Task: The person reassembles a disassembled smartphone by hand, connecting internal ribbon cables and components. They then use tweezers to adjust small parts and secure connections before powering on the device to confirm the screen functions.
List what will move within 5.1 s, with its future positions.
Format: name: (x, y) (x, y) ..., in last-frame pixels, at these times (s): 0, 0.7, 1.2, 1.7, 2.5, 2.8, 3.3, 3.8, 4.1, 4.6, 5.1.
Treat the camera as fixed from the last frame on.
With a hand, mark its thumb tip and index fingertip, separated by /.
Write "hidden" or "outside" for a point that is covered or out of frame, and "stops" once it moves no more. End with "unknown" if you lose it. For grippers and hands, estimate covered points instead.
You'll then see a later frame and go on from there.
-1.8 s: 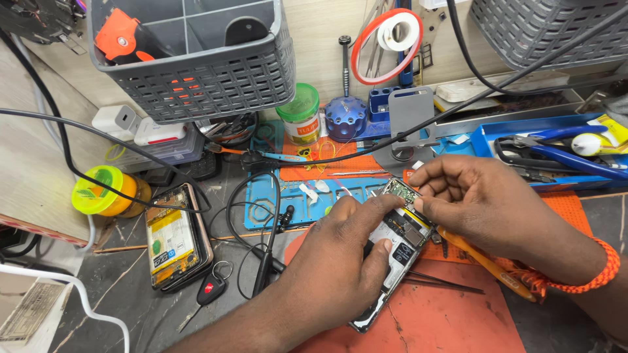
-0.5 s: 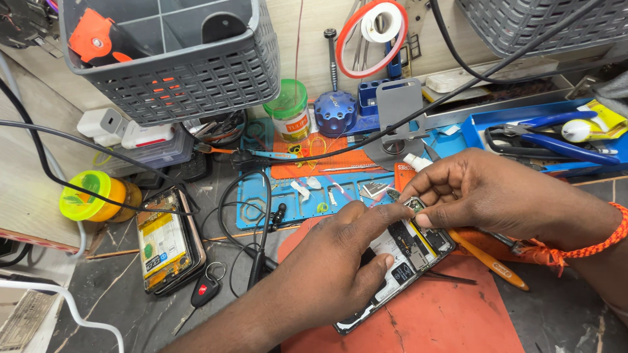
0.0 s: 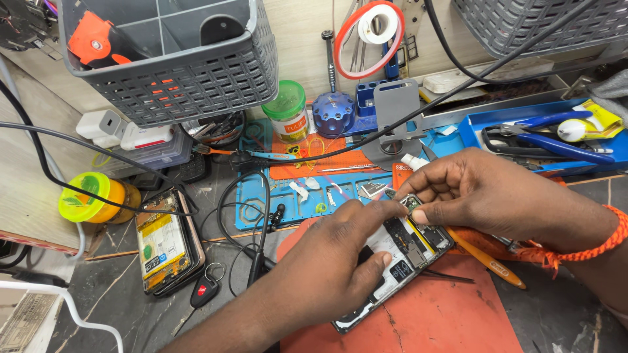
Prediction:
opened smartphone with green circuit board: (394, 265) (383, 247) (382, 243) (386, 248) (380, 246) (370, 250) (360, 253) (358, 261) (359, 266) stops
left hand: (386, 264)/(402, 209) (377, 246)/(382, 187) (372, 237)/(385, 186) (376, 246)/(386, 189) (386, 234)/(361, 161) (359, 197)/(365, 197) (357, 196)/(360, 208) (354, 195)/(356, 212) (361, 198)/(366, 214) (358, 212)/(367, 216) (358, 222)/(376, 216)
right hand: (416, 220)/(402, 210) (409, 212)/(382, 199) (409, 198)/(392, 185) (401, 199)/(394, 186) (403, 193)/(391, 178) (408, 202)/(391, 179) (393, 207)/(399, 190) (390, 211)/(390, 195) (402, 216)/(378, 201) (403, 219)/(375, 203) (404, 222)/(377, 206)

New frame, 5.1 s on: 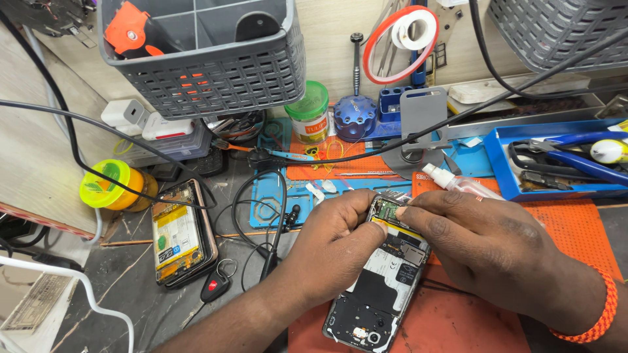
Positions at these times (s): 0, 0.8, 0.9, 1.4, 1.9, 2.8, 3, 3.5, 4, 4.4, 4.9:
left hand: (383, 228)/(401, 223) (376, 227)/(388, 234) (376, 225)/(388, 233) (376, 228)/(381, 241) (377, 223)/(381, 239) (381, 228)/(381, 237) (379, 228)/(380, 236) (379, 226)/(376, 240) (379, 227)/(374, 242) (382, 220)/(375, 240) (386, 230)/(387, 239)
right hand: (431, 232)/(405, 213) (414, 240)/(407, 218) (418, 243)/(406, 219) (413, 230)/(414, 212) (417, 225)/(398, 211) (412, 232)/(405, 219) (414, 230)/(410, 221) (420, 226)/(410, 194) (417, 226)/(407, 202) (416, 226)/(405, 206) (415, 225)/(401, 212)

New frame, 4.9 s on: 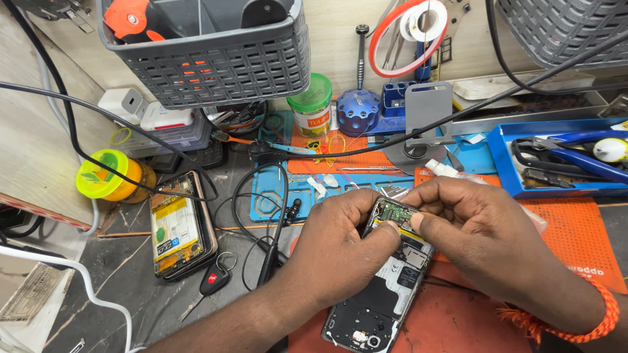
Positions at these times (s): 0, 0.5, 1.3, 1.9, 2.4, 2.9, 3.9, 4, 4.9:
opened smartphone with green circuit board: (381, 277) (382, 276) (393, 285) (404, 288) (403, 282) (397, 280) (385, 268) (384, 266) (380, 269)
left hand: (390, 228)/(390, 237) (396, 220)/(394, 234) (405, 237)/(401, 242) (413, 245)/(418, 242) (412, 246)/(426, 245) (410, 242)/(427, 234) (391, 222)/(406, 215) (393, 219)/(408, 210) (388, 209)/(391, 226)
right hand: (418, 223)/(404, 210) (409, 221)/(405, 209) (411, 222)/(408, 210) (427, 229)/(425, 207) (436, 227)/(417, 210) (436, 232)/(420, 212) (428, 225)/(425, 207) (429, 227)/(420, 206) (423, 235)/(421, 214)

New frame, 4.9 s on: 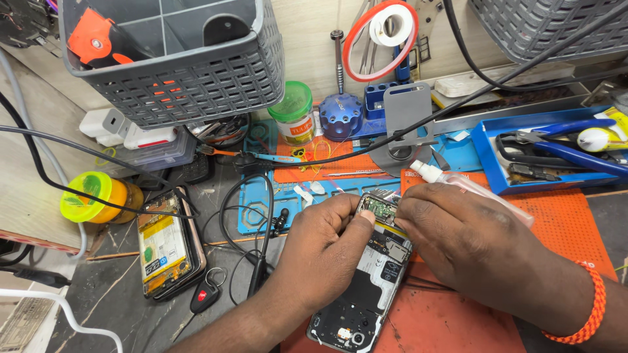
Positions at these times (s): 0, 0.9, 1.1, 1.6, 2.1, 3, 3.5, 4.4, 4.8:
left hand: (369, 214)/(374, 230) (362, 218)/(363, 235) (362, 216)/(365, 232) (364, 217)/(365, 235) (363, 222)/(360, 239) (372, 228)/(369, 234) (368, 228)/(381, 223) (364, 233)/(364, 246) (353, 230)/(359, 240)
right hand: (405, 238)/(402, 217) (397, 237)/(395, 217) (399, 241)/(389, 211) (391, 231)/(384, 207) (397, 227)/(396, 209) (398, 225)/(392, 206) (397, 230)/(383, 207) (397, 241)/(381, 225) (403, 244)/(378, 220)

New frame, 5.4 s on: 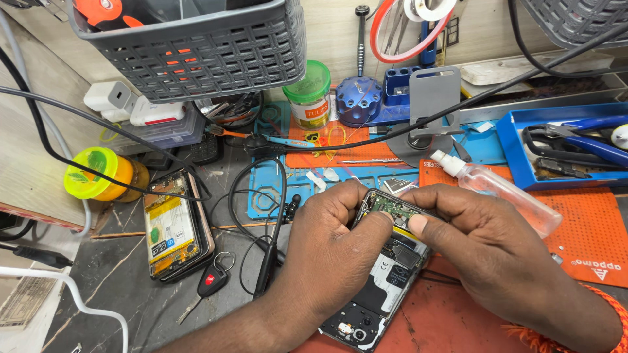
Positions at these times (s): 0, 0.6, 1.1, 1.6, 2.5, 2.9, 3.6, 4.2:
opened smartphone with green circuit board: (377, 272) (377, 270) (377, 268) (378, 270) (378, 273) (370, 275) (369, 279) (367, 281)
left hand: (381, 218)/(382, 230) (377, 217)/(380, 224) (376, 218)/(373, 228) (374, 216)/(374, 230) (386, 220)/(386, 176) (379, 213)/(396, 191) (379, 221)/(397, 197) (381, 224)/(398, 206)
right hand: (417, 226)/(395, 211) (411, 223)/(393, 209) (411, 220)/(395, 210) (415, 221)/(398, 217) (426, 210)/(393, 196) (450, 184)/(394, 193) (433, 197)/(410, 198) (431, 198)/(410, 205)

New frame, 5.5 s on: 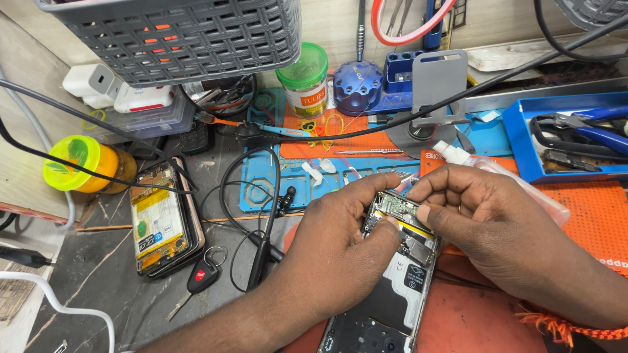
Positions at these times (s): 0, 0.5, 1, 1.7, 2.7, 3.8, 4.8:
opened smartphone with green circuit board: (384, 277) (378, 279) (378, 275) (377, 276) (378, 277) (392, 277) (390, 292)
left hand: (396, 220)/(399, 177) (380, 221)/(396, 195) (384, 219)/(401, 202) (383, 218)/(399, 207) (381, 214)/(396, 213) (391, 224)/(404, 208) (369, 233)/(380, 210)
right hand: (423, 211)/(414, 204) (420, 216)/(410, 204) (421, 219)/(411, 202) (425, 226)/(419, 207) (417, 222)/(405, 199) (423, 214)/(399, 212) (405, 227)/(388, 229)

